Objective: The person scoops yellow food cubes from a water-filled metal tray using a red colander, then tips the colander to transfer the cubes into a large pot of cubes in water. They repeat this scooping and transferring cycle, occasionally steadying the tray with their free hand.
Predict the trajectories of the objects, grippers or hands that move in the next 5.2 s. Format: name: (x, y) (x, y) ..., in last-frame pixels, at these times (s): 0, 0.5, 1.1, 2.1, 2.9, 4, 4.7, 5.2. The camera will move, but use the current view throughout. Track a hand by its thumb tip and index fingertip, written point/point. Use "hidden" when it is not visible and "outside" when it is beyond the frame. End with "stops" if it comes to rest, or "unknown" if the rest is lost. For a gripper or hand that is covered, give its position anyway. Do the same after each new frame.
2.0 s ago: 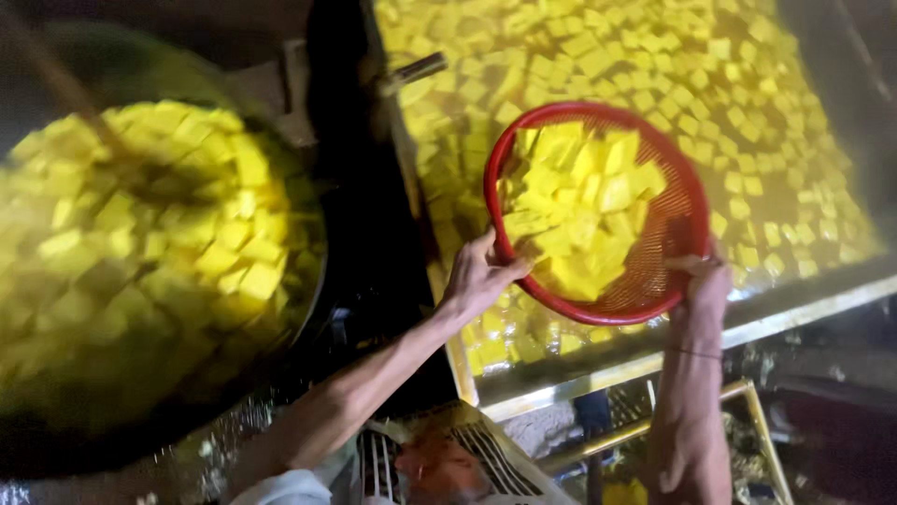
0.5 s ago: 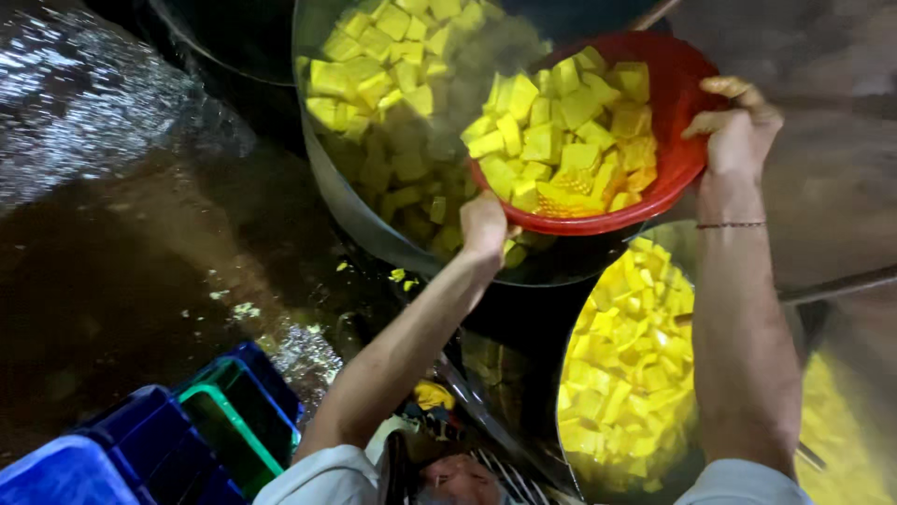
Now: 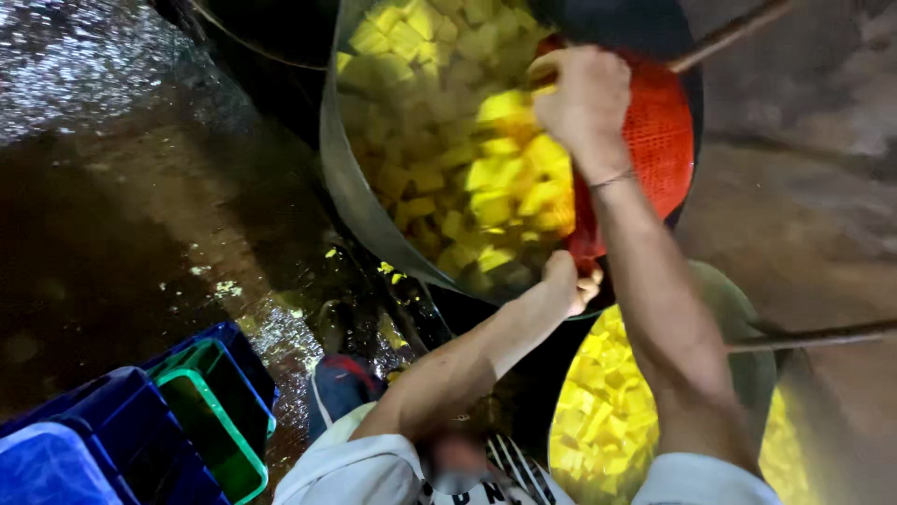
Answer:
red plastic colander: (624, 151) (772, 216) (710, 309) outside hidden outside outside outside
left hand: (584, 243)/(598, 239) (573, 294)/(562, 263) (504, 281)/(492, 283) (593, 457)/(604, 441) outside/(616, 484) outside/(629, 489) outside outside
right hand: (554, 89)/(540, 71) (782, 337)/(808, 311) (717, 401)/(739, 380) outside unknown

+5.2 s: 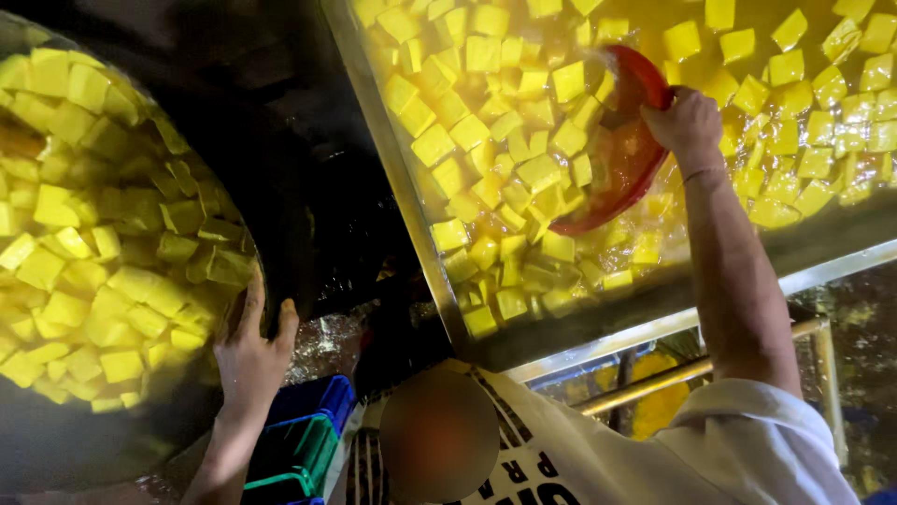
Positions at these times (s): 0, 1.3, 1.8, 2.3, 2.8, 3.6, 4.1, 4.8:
red plastic colander: (612, 140) (601, 99) (635, 97) (624, 80) outside outside outside outside
scoop of yellow cubes: hidden (584, 89) (618, 73) (580, 71) outside outside outside hidden
left hand: (285, 302)/(257, 265) (528, 173)/(500, 128) (578, 130)/(564, 113) (500, 200)/(485, 155) outside outside outside outside
right hand: (646, 108)/(664, 92) (676, 120)/(707, 92) (705, 129)/(724, 87) (784, 129)/(881, 24) outside outside outside outside

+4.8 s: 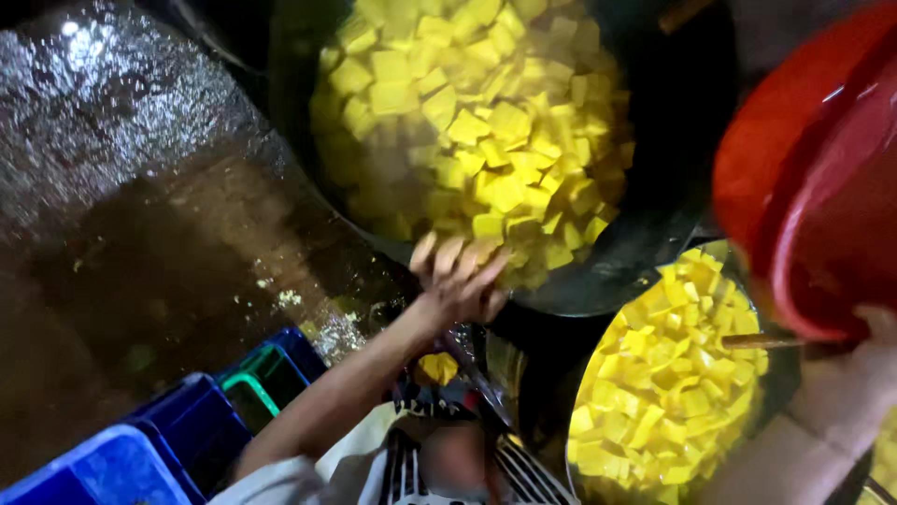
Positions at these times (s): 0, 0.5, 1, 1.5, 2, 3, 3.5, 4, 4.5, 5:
red plastic colander: (816, 175) (777, 251) (831, 414) outside outside outside outside outside outside outside
left hand: (514, 260)/(512, 227) (481, 241)/(487, 214) (409, 249)/(398, 244) outside outside/(654, 476) outside/(653, 475) outside outside outside outside
right hand: (858, 303)/(884, 261) (808, 373)/(832, 347) outside/(887, 495) outside outside outside outside outside outside outside

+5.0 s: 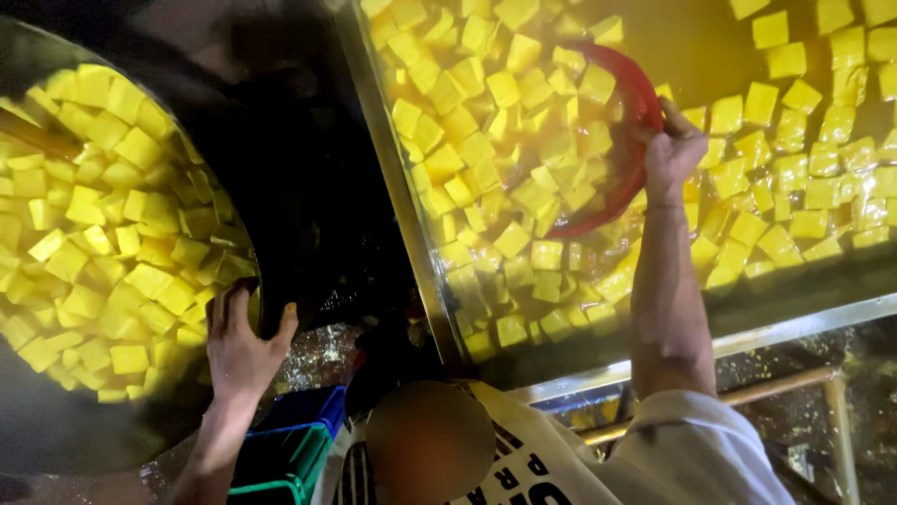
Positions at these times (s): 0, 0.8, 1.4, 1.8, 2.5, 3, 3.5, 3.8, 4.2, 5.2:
red plastic colander: (596, 140) (596, 141) (625, 136) (403, 105) (166, 161) (134, 174) outside (558, 121) (536, 144) (649, 148)
scoop of yellow cubes: hidden (575, 124) (606, 117) (356, 105) (158, 186) (156, 225) hidden hidden hidden hidden
left hand: (288, 304)/(249, 283) (543, 179)/(501, 149) (552, 209)/(534, 161) (351, 291)/(305, 218) (205, 272)/(233, 266) (282, 233)/(278, 239) (212, 300)/(196, 265) (191, 351)/(141, 338) (195, 340)/(155, 327) (345, 276)/(297, 215)
right hand: (653, 128)/(657, 96) (658, 166)/(681, 137) (713, 178)/(745, 119) (606, 146)/outside (206, 101)/(113, 12) (29, 189)/outside (495, 110)/(492, 3) (591, 242)/(637, 176) (579, 261)/(618, 205) (681, 266)/(721, 232)

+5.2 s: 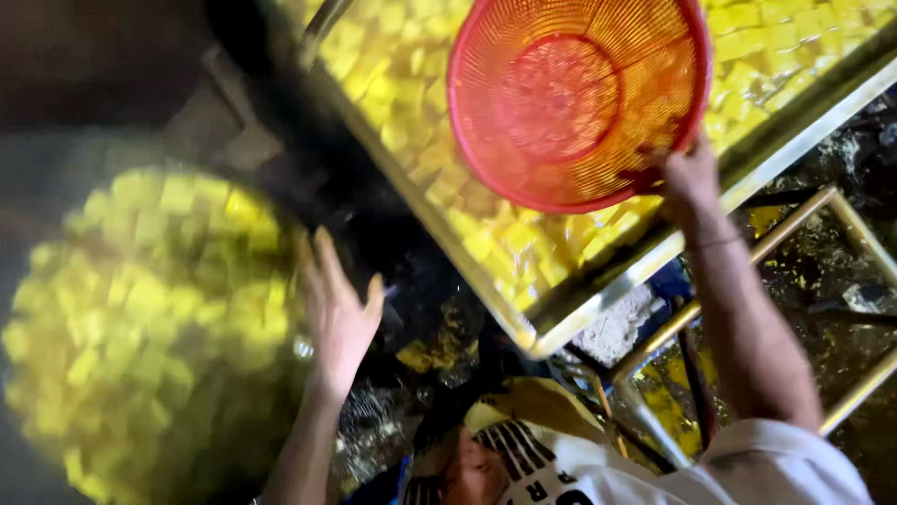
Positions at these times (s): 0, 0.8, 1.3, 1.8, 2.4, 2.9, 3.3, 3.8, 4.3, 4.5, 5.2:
red plastic colander: (579, 87) outside outside (632, 90) (600, 157) (569, 157) (548, 151) (527, 141) (531, 131) (535, 127) (552, 105)
scoop of yellow cubes: hidden hidden hidden hidden hidden hidden hidden hidden (507, 131) (517, 123) (531, 100)
right hand: (653, 164)/(670, 125) outside (632, 53)/outside (602, 138)/(636, 72) (574, 161)/(631, 119) (576, 135)/(581, 126) (570, 115)/(561, 93) (563, 115)/(567, 85) (584, 117)/(593, 85) (588, 123)/(601, 92) (622, 117)/(623, 71)

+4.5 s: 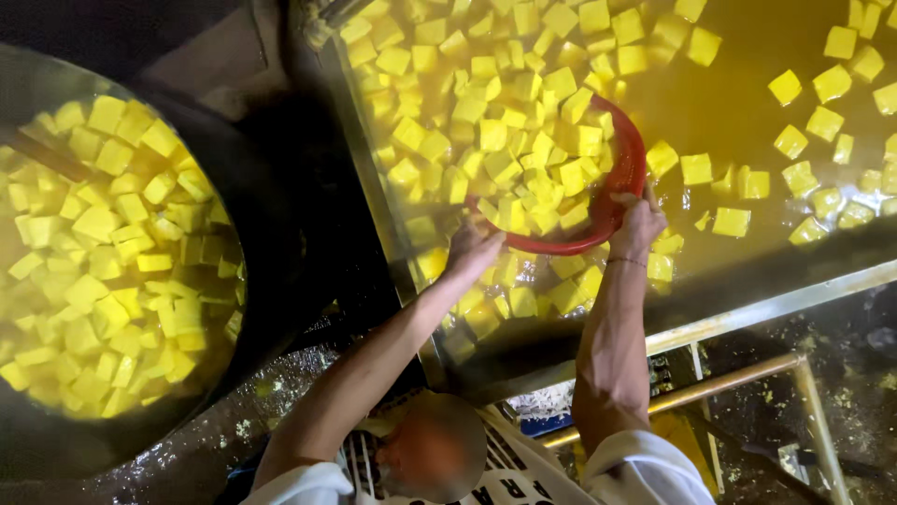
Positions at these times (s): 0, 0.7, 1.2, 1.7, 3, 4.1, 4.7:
red plastic colander: (556, 173) (582, 157) (485, 149) (93, 203) hidden (520, 225) (521, 239)
scoop of yellow cubes: (540, 161) (561, 143) (445, 147) (80, 230) hidden hidden hidden
left hand: (510, 223)/(488, 205) (525, 208)/(506, 179) (415, 273)/(386, 219) (112, 349)/(139, 327) (193, 309)/(194, 271) (128, 315)/(68, 305) (152, 347)/(110, 337)
right hand: (614, 188)/(643, 159) (651, 196)/(673, 147) (630, 177)/(642, 79) (174, 64)/(131, 13) unknown

